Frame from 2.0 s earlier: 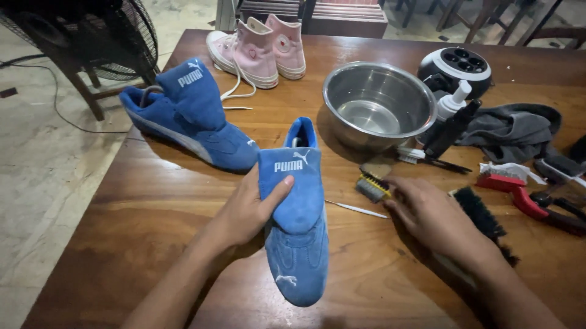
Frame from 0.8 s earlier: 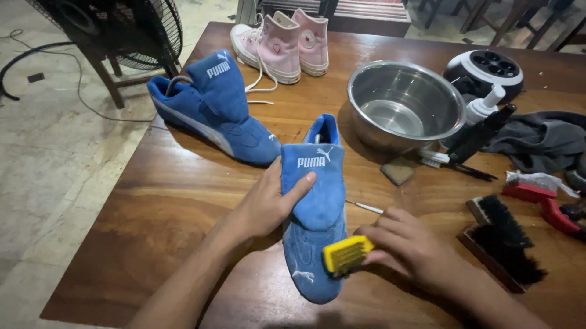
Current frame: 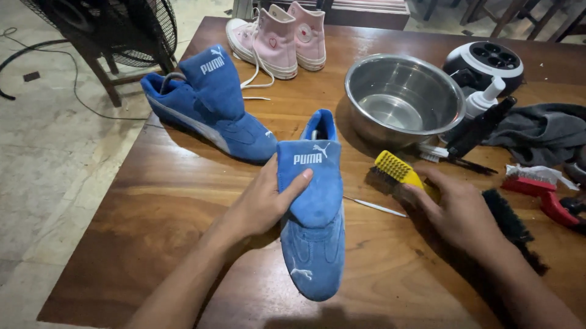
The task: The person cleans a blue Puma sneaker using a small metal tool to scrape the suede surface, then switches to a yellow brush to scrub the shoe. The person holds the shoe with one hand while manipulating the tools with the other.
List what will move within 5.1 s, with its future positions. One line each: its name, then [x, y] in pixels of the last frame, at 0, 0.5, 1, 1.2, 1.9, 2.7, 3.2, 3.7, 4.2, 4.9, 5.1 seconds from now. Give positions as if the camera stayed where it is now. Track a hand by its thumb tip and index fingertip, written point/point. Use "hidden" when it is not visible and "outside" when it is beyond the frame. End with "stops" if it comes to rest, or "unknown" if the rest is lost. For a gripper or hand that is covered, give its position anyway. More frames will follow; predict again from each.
small white-handled metal pick: [376, 207] [382, 198] [364, 227] [367, 224] [365, 225] [369, 222] [369, 223] [369, 225] [369, 229] [370, 234] [369, 237]
left hand: [311, 171]/[312, 158] [312, 170]/[313, 159] [306, 169]/[307, 153] [306, 169]/[308, 161] [306, 167]/[308, 164] [300, 168]/[301, 163] [302, 169]/[304, 161] [301, 170]/[304, 162] [303, 169]/[303, 172] stops
right hand: [408, 188]/[410, 172] [385, 202]/[390, 202] [364, 237]/[361, 228] [369, 235]/[364, 231] [369, 233]/[363, 230] [370, 229]/[365, 230] [368, 231]/[362, 230] [369, 233]/[362, 229] [368, 237]/[361, 238] [368, 241]/[361, 239] [367, 245]/[357, 243]

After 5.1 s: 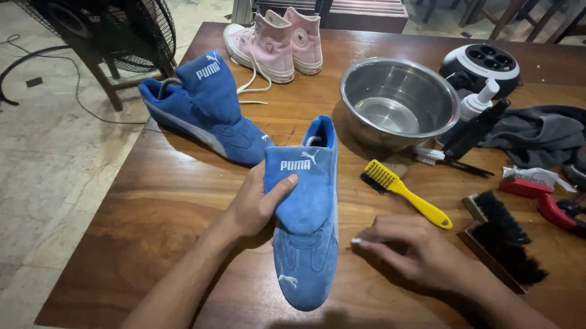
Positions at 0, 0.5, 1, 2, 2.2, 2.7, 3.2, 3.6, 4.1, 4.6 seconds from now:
small white-handled metal pick: [359, 241] [361, 239] [366, 236] [368, 221] [362, 238] [365, 240] [359, 247] [362, 229] [357, 243] [355, 255]
left hand: [297, 176]/[298, 175] [296, 175]/[295, 180] [297, 176]/[297, 176] [298, 176]/[298, 176] [297, 176]/[295, 180] [297, 177]/[296, 180] [296, 178]/[290, 186] [299, 178]/[297, 185] [300, 178]/[300, 180] [300, 179]/[301, 180]
right hand: [360, 249]/[351, 247] [364, 246]/[357, 246] [370, 243]/[364, 244] [368, 228]/[367, 232] [366, 245]/[359, 246] [366, 245]/[362, 249] [362, 252]/[355, 252] [364, 235]/[358, 235] [360, 246]/[351, 247] [356, 261]/[353, 263]

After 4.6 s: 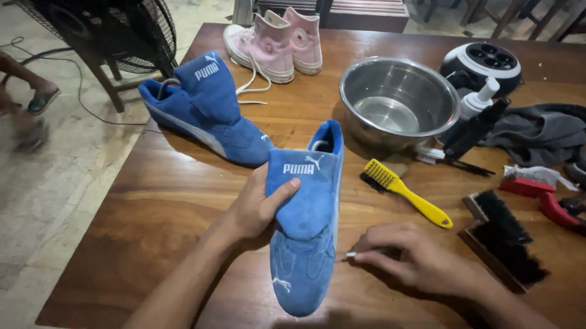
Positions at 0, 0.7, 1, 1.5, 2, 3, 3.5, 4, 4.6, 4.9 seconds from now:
small white-handled metal pick: [353, 255] [361, 234] [361, 234] [354, 256] [360, 238] [351, 265] stops
right hand: [355, 260]/[351, 263] [363, 240]/[358, 243] [363, 239]/[358, 242] [355, 261]/[347, 264] [360, 245]/[356, 248] [354, 272]/[344, 273] [354, 273]/[350, 273] stops

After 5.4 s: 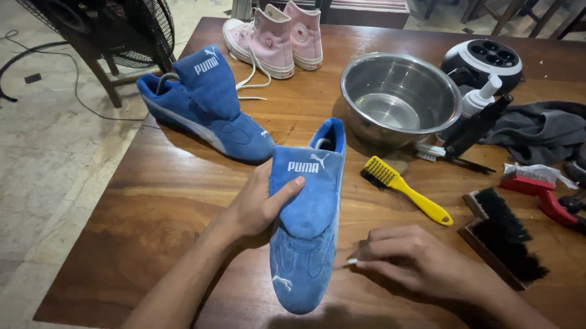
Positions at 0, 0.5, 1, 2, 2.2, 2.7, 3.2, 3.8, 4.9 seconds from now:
small white-handled metal pick: [354, 260] [353, 251] [350, 249] [351, 265] [352, 266] [354, 257] [354, 255] [355, 249] [356, 242]
right hand: [358, 270]/[341, 267] [358, 261]/[349, 256] [356, 258]/[346, 254] [354, 273]/[347, 274] [355, 274]/[354, 277] [359, 266]/[346, 262] [359, 265]/[350, 260] [359, 257]/[352, 254] [360, 250]/[355, 249]

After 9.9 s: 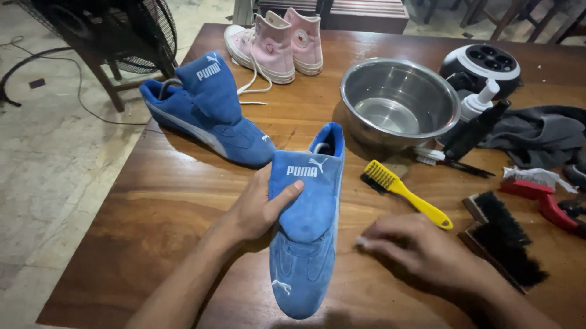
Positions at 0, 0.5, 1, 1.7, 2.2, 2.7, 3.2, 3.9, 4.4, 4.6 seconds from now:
small white-handled metal pick: [363, 241] [368, 225] [361, 235] [361, 233] [356, 249] [352, 260] [355, 248] [353, 263] [357, 249] [351, 264]
left hand: [302, 182]/[301, 181] [298, 181]/[303, 179] [291, 178]/[301, 168] [295, 181]/[302, 185] [297, 181]/[307, 182] [298, 182]/[300, 188] [298, 181]/[297, 183] [300, 184]/[307, 182] [300, 183]/[305, 185] [303, 185]/[308, 181]
right hand: [363, 246]/[359, 251] [367, 230]/[366, 235] [365, 241]/[358, 242] [362, 238]/[357, 243] [358, 255]/[352, 255] [353, 267]/[348, 267] [356, 254]/[351, 257] [356, 270]/[349, 271] [359, 257]/[350, 257] [355, 272]/[341, 269]

